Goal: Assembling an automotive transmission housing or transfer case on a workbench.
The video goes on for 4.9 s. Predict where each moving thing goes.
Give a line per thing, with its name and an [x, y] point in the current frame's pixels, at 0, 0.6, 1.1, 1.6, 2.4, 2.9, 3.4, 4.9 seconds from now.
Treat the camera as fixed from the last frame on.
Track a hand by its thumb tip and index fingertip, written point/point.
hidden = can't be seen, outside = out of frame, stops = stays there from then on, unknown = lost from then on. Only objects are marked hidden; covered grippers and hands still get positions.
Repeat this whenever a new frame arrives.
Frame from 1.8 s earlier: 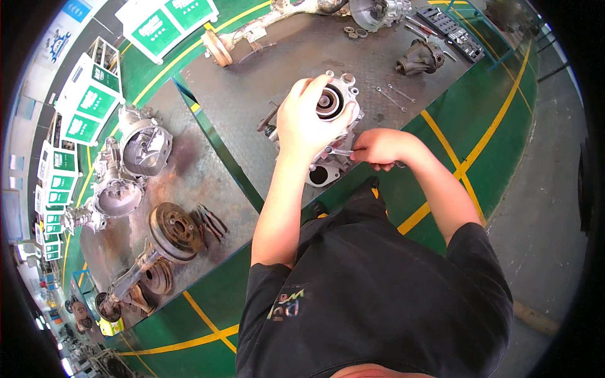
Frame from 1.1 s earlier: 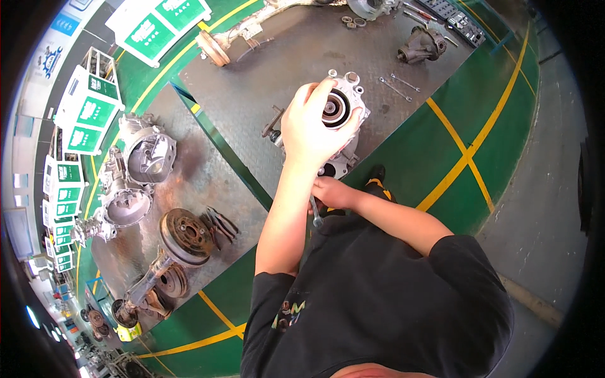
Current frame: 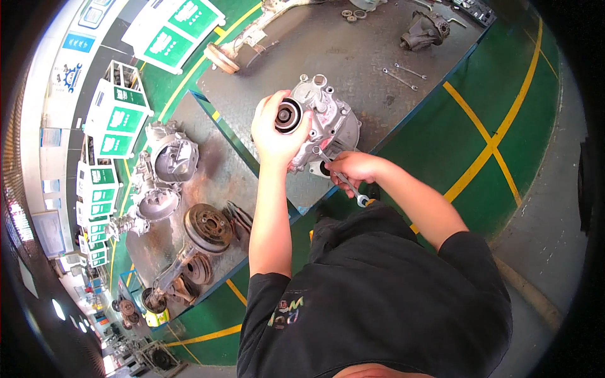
large silver combination wrench: [343, 179] [335, 184] [362, 144] [307, 173] [356, 139] [319, 178] [361, 146] [333, 175]
left hand: [310, 113]/[289, 93] [318, 108]/[297, 87] stops
right hand: [325, 165]/[337, 181] [330, 171]/[324, 181] [344, 145]/[353, 142] [313, 158]/[303, 163] [343, 146]/[347, 142] [319, 159]/[313, 168] [343, 144]/[356, 152] [327, 158]/[326, 170]

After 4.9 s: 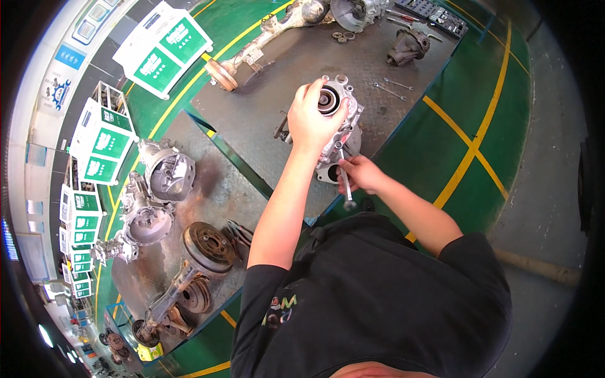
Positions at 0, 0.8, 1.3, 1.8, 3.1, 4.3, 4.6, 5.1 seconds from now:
large silver combination wrench: [345, 176] [367, 137] [364, 161] [352, 181] [342, 188] [328, 186] [366, 167] [368, 152]
right hand: [339, 159]/[337, 172] [355, 144]/[357, 141] [347, 153]/[352, 163] [345, 167]/[340, 174] [339, 168]/[333, 177] [333, 160]/[323, 171] [354, 157]/[356, 158] [348, 148]/[353, 154]

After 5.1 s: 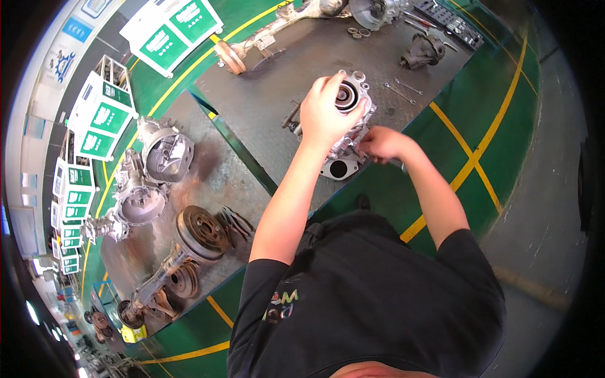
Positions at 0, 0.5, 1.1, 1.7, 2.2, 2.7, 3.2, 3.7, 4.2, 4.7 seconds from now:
large silver combination wrench: [376, 155] [340, 180] [381, 167] [382, 156] [381, 157] [365, 177] [373, 177] [384, 139] [351, 179] [377, 169]
left hand: [362, 102]/[342, 78] [373, 107]/[351, 79] [378, 106]/[360, 79] [383, 109]/[364, 82] [367, 107]/[347, 79] stops
right hand: [357, 148]/[361, 155] [348, 155]/[339, 160] [372, 161]/[371, 161] [374, 154]/[373, 159] [374, 154]/[374, 158] [354, 158]/[354, 168] [368, 161]/[365, 170] [367, 144]/[371, 148] [350, 155]/[346, 166] [370, 163]/[366, 167]

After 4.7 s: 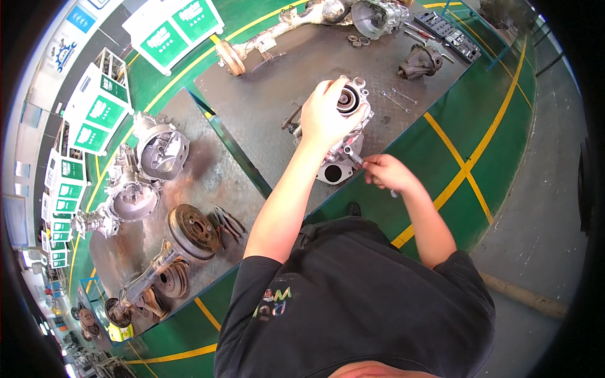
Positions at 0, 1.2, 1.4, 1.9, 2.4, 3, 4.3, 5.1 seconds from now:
large silver combination wrench: [371, 172] [360, 179] [325, 175] [371, 164] [371, 170] [345, 189] [340, 182] [373, 159]
right hand: [364, 166]/[359, 170] [350, 162]/[352, 174] [333, 157]/[322, 165] [362, 158]/[362, 157] [357, 160]/[358, 167] [340, 170]/[335, 175] [337, 168]/[332, 173] [361, 157]/[362, 165]

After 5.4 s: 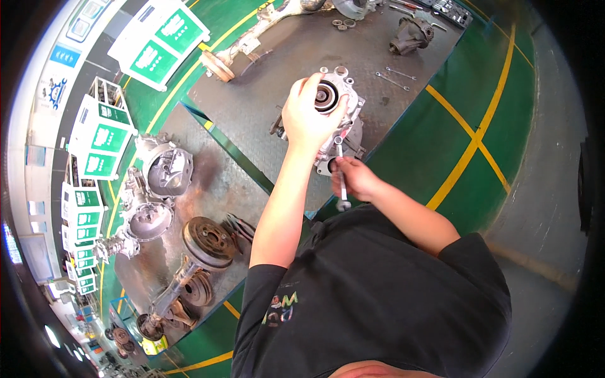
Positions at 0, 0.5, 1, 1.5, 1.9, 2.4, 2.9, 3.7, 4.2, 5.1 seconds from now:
large silver combination wrench: [341, 174] [366, 154] [367, 157] [344, 177] [376, 140] [342, 175] [366, 165] [327, 172] [373, 154] [330, 169]
right hand: [336, 157]/[332, 169] [358, 152]/[360, 154] [352, 148]/[360, 160] [340, 163]/[335, 171] [361, 142]/[363, 144] [337, 155]/[333, 167] [359, 160]/[355, 165] [329, 160]/[321, 166] [363, 148]/[359, 157] [328, 161]/[321, 165]

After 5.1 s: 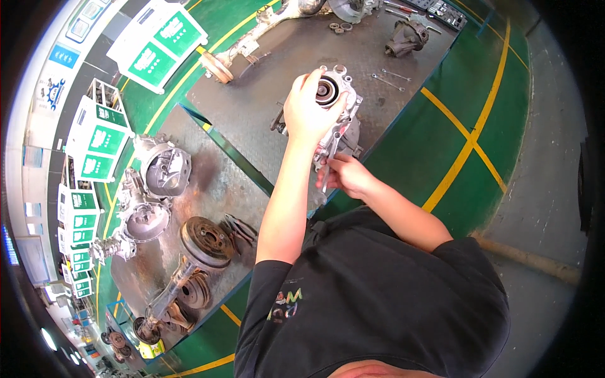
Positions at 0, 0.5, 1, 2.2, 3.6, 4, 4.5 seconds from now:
large silver combination wrench: [330, 165] [372, 133] [363, 158] [371, 150] [369, 153] [325, 165] [372, 142]
right hand: [328, 158]/[320, 162] [363, 135]/[368, 139] [352, 149]/[361, 163] [360, 146]/[363, 153] [356, 145]/[361, 153] [328, 152]/[325, 161] [355, 138]/[363, 147]

